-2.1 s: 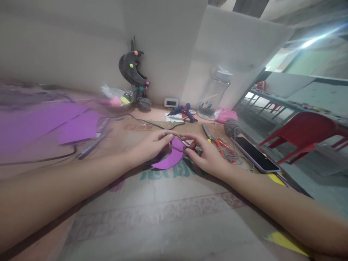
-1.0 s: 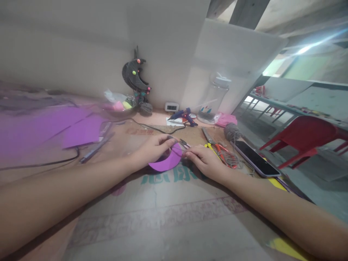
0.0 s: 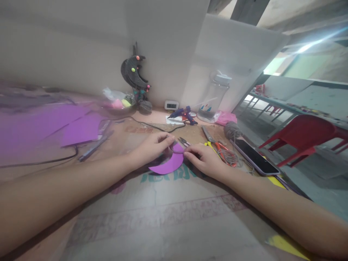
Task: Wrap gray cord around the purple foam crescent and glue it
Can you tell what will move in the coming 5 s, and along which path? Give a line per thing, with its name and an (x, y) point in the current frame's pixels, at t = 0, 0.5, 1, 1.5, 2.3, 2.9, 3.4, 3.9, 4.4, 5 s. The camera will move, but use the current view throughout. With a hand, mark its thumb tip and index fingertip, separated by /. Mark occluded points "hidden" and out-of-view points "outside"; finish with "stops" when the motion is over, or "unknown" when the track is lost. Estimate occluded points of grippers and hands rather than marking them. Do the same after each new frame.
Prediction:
purple foam crescent: (173, 163) (173, 169) (175, 172) (175, 171) (176, 170) (177, 167) (178, 168) (175, 166) stops
gray cord piece: (177, 152) (178, 158) (179, 158) (179, 159) (176, 157) (177, 155) (178, 151) (176, 149) stops
blue hot glue gun: (182, 112) (182, 112) (182, 112) (182, 112) (183, 110) (215, 141) (209, 157) (208, 157) stops
left hand: (177, 138)/(172, 147) (178, 143)/(175, 152) (179, 143)/(172, 154) (178, 143)/(171, 155) (177, 142)/(172, 154) (175, 140)/(170, 152) (175, 140)/(170, 152) (172, 137)/(167, 149) stops
right hand: (184, 154)/(184, 159) (183, 154)/(182, 159) (183, 155)/(183, 162) (202, 134)/(198, 130) (183, 115)/(185, 115) (204, 148)/(203, 148) (197, 163)/(202, 160) (196, 162)/(204, 161) stops

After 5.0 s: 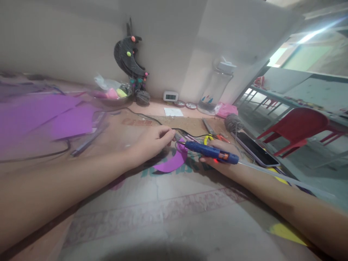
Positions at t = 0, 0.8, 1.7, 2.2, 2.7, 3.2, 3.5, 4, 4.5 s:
purple foam crescent: (176, 161) (176, 162) (177, 162) (179, 164) (182, 164) (181, 167) (182, 166) (182, 163) (178, 157)
gray cord piece: (177, 143) (178, 143) (178, 143) (180, 147) (181, 147) (181, 152) (181, 151) (181, 146) (179, 143)
blue hot glue gun: (210, 152) (211, 152) (214, 149) (214, 147) (208, 120) (179, 103) stops
right hand: (198, 157)/(206, 157) (198, 156)/(207, 156) (201, 152)/(209, 154) (202, 150)/(210, 152) (205, 127)/(209, 120) (180, 104)/(180, 104) (183, 109)/(184, 107) (189, 150)/(188, 139) (190, 146)/(188, 150)

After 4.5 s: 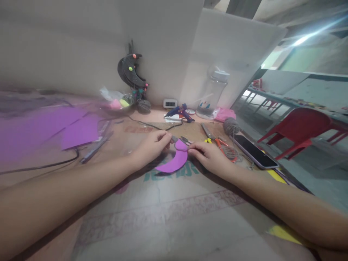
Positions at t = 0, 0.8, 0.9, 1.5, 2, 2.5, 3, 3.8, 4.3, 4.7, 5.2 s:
purple foam crescent: (178, 161) (178, 170) (179, 170) (180, 171) (181, 177) (181, 183) (181, 180) (179, 176) (179, 176) (179, 177) (183, 180)
gray cord piece: (178, 148) (179, 147) (179, 147) (181, 147) (183, 153) (183, 157) (185, 156) (183, 153) stops
left hand: (172, 135)/(169, 146) (177, 141)/(171, 152) (177, 141)/(171, 153) (177, 141)/(171, 153) (178, 148)/(173, 159) (179, 152)/(174, 163) (185, 157)/(176, 156) (182, 161)/(187, 151) (182, 160)/(188, 150) (183, 161)/(189, 151) (185, 162)/(189, 151)
right hand: (189, 150)/(187, 155) (195, 142)/(190, 140) (194, 144)/(189, 136) (188, 151)/(187, 148) (187, 152)/(188, 155) (185, 153)/(184, 156) (184, 153)/(186, 157) (187, 155)/(186, 154) (186, 153)/(188, 155) (184, 162)/(185, 156) (186, 157)/(186, 156)

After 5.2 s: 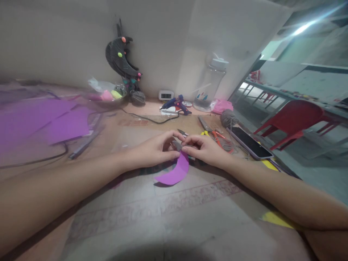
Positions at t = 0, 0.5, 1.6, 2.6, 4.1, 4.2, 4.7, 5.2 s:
pink thread snips: (183, 133) (183, 133) (183, 133) (183, 133) (183, 133) (183, 133) (182, 130) (189, 144)
left hand: (181, 155)/(185, 144) (180, 142)/(176, 151) (179, 142)/(174, 150) (180, 144)/(177, 153) (181, 144)/(171, 155) stops
right hand: (182, 150)/(182, 149) (183, 146)/(181, 149) (187, 109)/(188, 102) (177, 110)/(180, 108) (194, 143)/(187, 138) (193, 143)/(190, 143) (185, 132)/(184, 134) (195, 148)/(186, 140)

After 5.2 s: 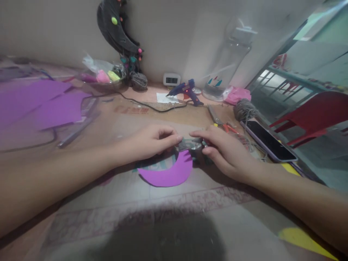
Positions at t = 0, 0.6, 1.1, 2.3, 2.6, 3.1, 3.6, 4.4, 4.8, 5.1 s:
pink thread snips: (195, 144) (191, 154) (190, 153) (190, 151) (191, 150) (192, 147) (195, 153) (201, 163) (200, 165) (199, 168)
left hand: (184, 139)/(173, 152) (185, 144)/(173, 154) (184, 143)/(173, 155) (184, 142)/(174, 153) (186, 146)/(176, 157) (181, 153)/(176, 159) (180, 153)/(178, 157) (186, 143)/(178, 152) (184, 143)/(173, 156) (184, 144)/(174, 157)
right hand: (203, 146)/(192, 135) (197, 152)/(192, 146) (194, 154)/(191, 148) (197, 153)/(194, 144) (198, 152)/(194, 143) (198, 151)/(195, 142) (199, 156)/(194, 144) (196, 163)/(196, 166) (196, 163)/(194, 166) (195, 163)/(193, 165)

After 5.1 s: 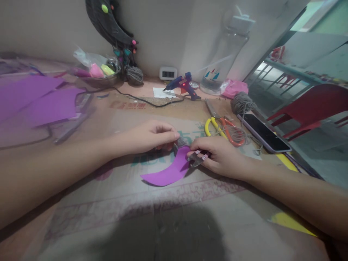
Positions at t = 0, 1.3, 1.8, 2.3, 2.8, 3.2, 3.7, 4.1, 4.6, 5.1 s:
pink thread snips: (196, 158) (188, 144) (187, 144) (188, 144) (188, 144) (187, 143) (187, 143) (190, 141) stops
right hand: (193, 155)/(191, 157) (189, 147)/(191, 141) (190, 147)/(191, 141) (189, 148)/(191, 140) (188, 148)/(190, 140) (188, 149)/(190, 140) (190, 148)/(191, 141) (194, 146)/(192, 135) stops

